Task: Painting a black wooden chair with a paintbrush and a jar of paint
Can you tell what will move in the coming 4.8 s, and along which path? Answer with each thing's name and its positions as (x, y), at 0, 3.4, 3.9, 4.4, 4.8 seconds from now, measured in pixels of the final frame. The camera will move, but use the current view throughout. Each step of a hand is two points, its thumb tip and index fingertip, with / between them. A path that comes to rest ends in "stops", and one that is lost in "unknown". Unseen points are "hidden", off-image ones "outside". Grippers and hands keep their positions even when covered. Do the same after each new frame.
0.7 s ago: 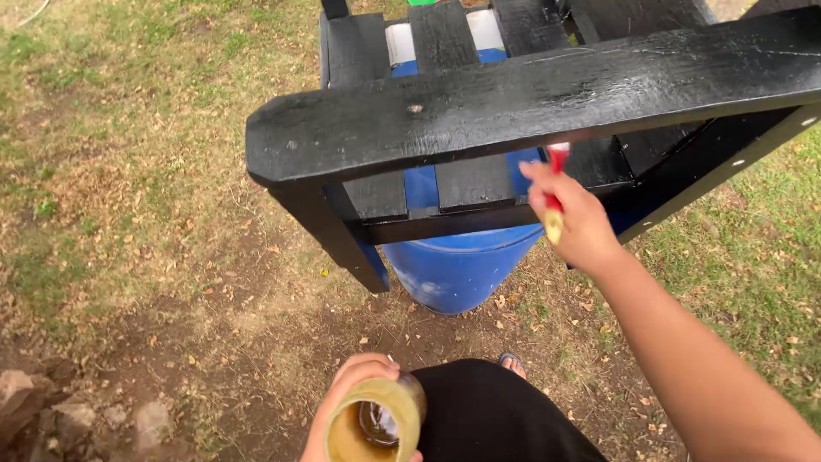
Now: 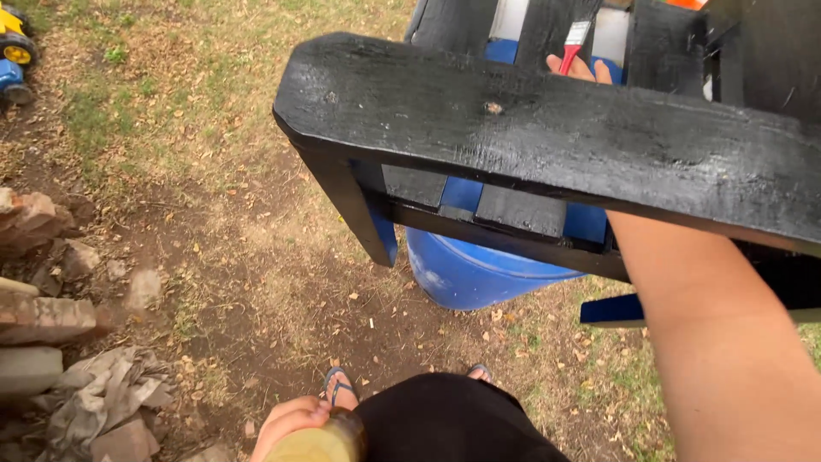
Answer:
red-handled paintbrush: (571, 54) hidden hidden (515, 314) (232, 278)
glass jar of amber varnish: (321, 444) (135, 339) (158, 265) (206, 323) (230, 373)
left hand: (357, 396)/(328, 410) (130, 271)/(137, 230) (216, 286)/(150, 215) (238, 359)/(219, 276) (248, 445)/(236, 316)

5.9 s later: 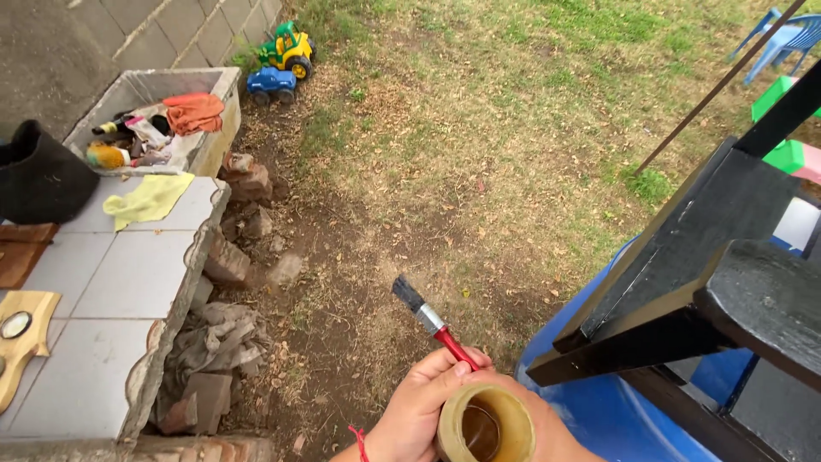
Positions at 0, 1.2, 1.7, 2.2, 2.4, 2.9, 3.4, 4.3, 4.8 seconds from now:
red-handled paintbrush: (445, 338) (320, 251) (356, 252) (364, 253) (367, 253) (371, 259) (392, 243) (408, 189) (402, 193)
glass jar of amber varnish: (486, 424) (429, 289) (428, 293) (445, 292) (447, 299) (460, 298) (460, 280) (500, 146) (503, 130)
left hand: (471, 367)/(480, 361) (327, 270)/(335, 273) (348, 267)/(358, 272) (351, 276)/(358, 276) (353, 276)/(360, 275) (352, 280)/(358, 283) (371, 262)/(383, 232) (390, 222)/(413, 219) (384, 224)/(407, 222)
right hand: (478, 413)/(465, 383) (411, 317)/(435, 257) (409, 317)/(440, 259) (429, 309)/(465, 261) (430, 311)/(467, 268) (440, 313)/(481, 269) (442, 295)/(479, 255) (487, 135)/(526, 99) (494, 111)/(534, 81)

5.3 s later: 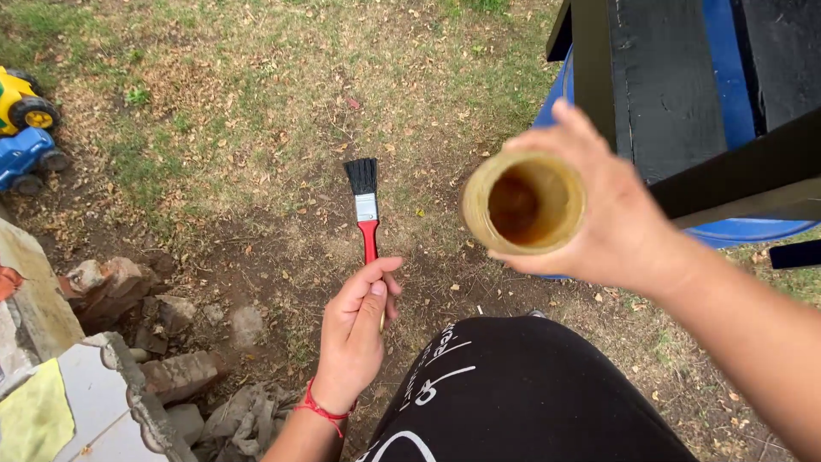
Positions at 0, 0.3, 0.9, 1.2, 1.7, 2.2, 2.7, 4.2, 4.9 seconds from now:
red-handled paintbrush: (369, 237) (361, 249) (355, 246) (373, 254) (382, 254) (390, 240) (407, 232) (547, 249) (775, 327)
glass jar of amber varnish: (523, 203) (512, 242) (530, 269) (517, 289) (517, 282) (520, 278) (537, 273) (534, 346) outside
left hand: (381, 287)/(402, 264) (372, 292)/(391, 272) (366, 294)/(385, 272) (380, 298)/(400, 279) (386, 299)/(407, 283) (410, 303)/(421, 273) (429, 306)/(434, 264) (555, 344)/(559, 303) outside/(782, 420)
right hand: (497, 252)/(518, 145) (491, 282)/(506, 205) (509, 313)/(513, 243) (506, 318)/(518, 244) (500, 312)/(522, 242) (499, 308)/(524, 240) (514, 307)/(539, 239) (630, 319)/(565, 269) (781, 382)/(754, 351)

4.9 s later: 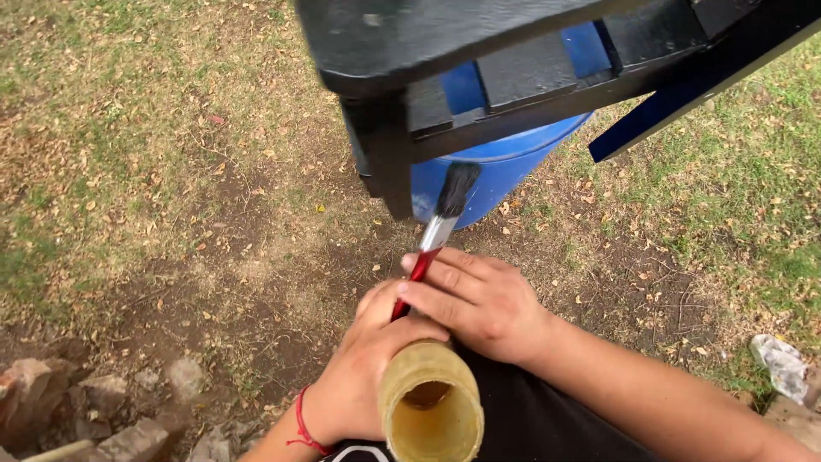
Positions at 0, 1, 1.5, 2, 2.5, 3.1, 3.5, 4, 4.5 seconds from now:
red-handled paintbrush: (426, 257) (805, 375) (566, 404) (583, 323) (659, 237) (608, 200) (574, 171) (506, 167) (473, 161)
glass jar of amber varnish: (431, 402) (576, 374) (443, 328) (474, 286) (517, 248) (482, 239) (447, 243) (414, 271) (396, 289)
left hand: (449, 396)/(446, 340) (574, 362)/(551, 311) (407, 296)/(408, 272) (441, 263)/(436, 237) (485, 234)/(477, 205) (484, 235)/(454, 205) (470, 254)/(428, 221) (449, 268)/(415, 252) (423, 288)/(393, 265)
right hand: (428, 308)/(408, 286) outside/(792, 344) outside/(592, 409) (545, 335)/(552, 294) (624, 259)/(624, 229) (636, 174)/(618, 185) (617, 162)/(587, 162) (536, 166)/(522, 160) (498, 163)/(488, 163)

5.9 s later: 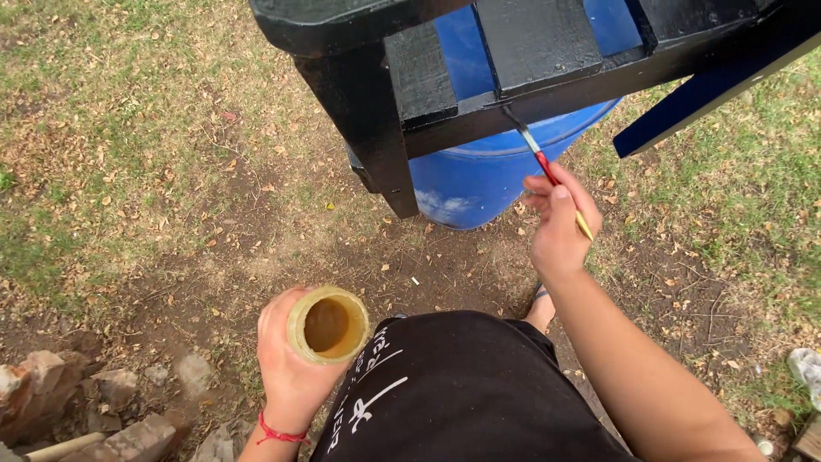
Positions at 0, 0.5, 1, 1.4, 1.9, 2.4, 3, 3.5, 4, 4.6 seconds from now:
red-handled paintbrush: (544, 164) (483, 183) (580, 167) (495, 171) (611, 150) (525, 172) (586, 137) (659, 156) (670, 106) (476, 208)
glass jar of amber varnish: (327, 325) (331, 324) (331, 319) (332, 310) (338, 304) (345, 305) (350, 304) (389, 291) (402, 282) (403, 291)
left hand: (362, 334)/(321, 294) (367, 333)/(322, 293) (368, 330)/(323, 284) (365, 321)/(323, 276) (371, 318)/(329, 270) (380, 317)/(338, 270) (386, 317)/(347, 268) (427, 300)/(386, 255) (442, 290)/(399, 246) (436, 298)/(393, 248)
right hand: (556, 189)/(548, 165) (499, 199)/(492, 179) (576, 194)/(570, 177) (501, 195)/(495, 181) (598, 174)/(594, 160) (527, 198)/(521, 187) (572, 166)/(564, 161) (641, 173)/(641, 164) (658, 128)/(655, 119) (491, 236)/(481, 223)

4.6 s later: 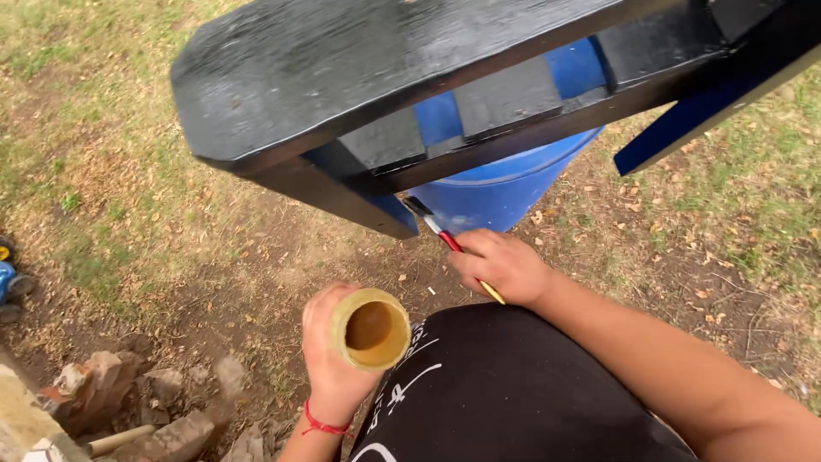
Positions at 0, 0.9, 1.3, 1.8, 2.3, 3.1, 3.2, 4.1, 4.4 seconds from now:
red-handled paintbrush: (452, 244) (428, 225) (441, 246) (420, 229) (426, 215) (423, 229) (424, 228) (455, 235) (472, 218)
glass jar of amber varnish: (368, 330) (344, 335) (333, 347) (309, 361) (313, 357) (306, 360) (308, 358) (314, 351) (314, 353)
left hand: (400, 334)/(359, 292) (371, 341)/(331, 299) (359, 352)/(320, 311) (333, 364)/(297, 327) (341, 364)/(302, 323) (332, 365)/(296, 324) (334, 363)/(297, 323) (340, 353)/(303, 315) (341, 354)/(306, 318)
right hand: (465, 270)/(456, 258) (437, 248)/(432, 241) (426, 269)/(427, 245) (411, 234)/(405, 222) (434, 225)/(415, 219) (435, 234)/(412, 231) (434, 235)/(413, 237) (455, 244)/(443, 244) (467, 217)/(456, 215)

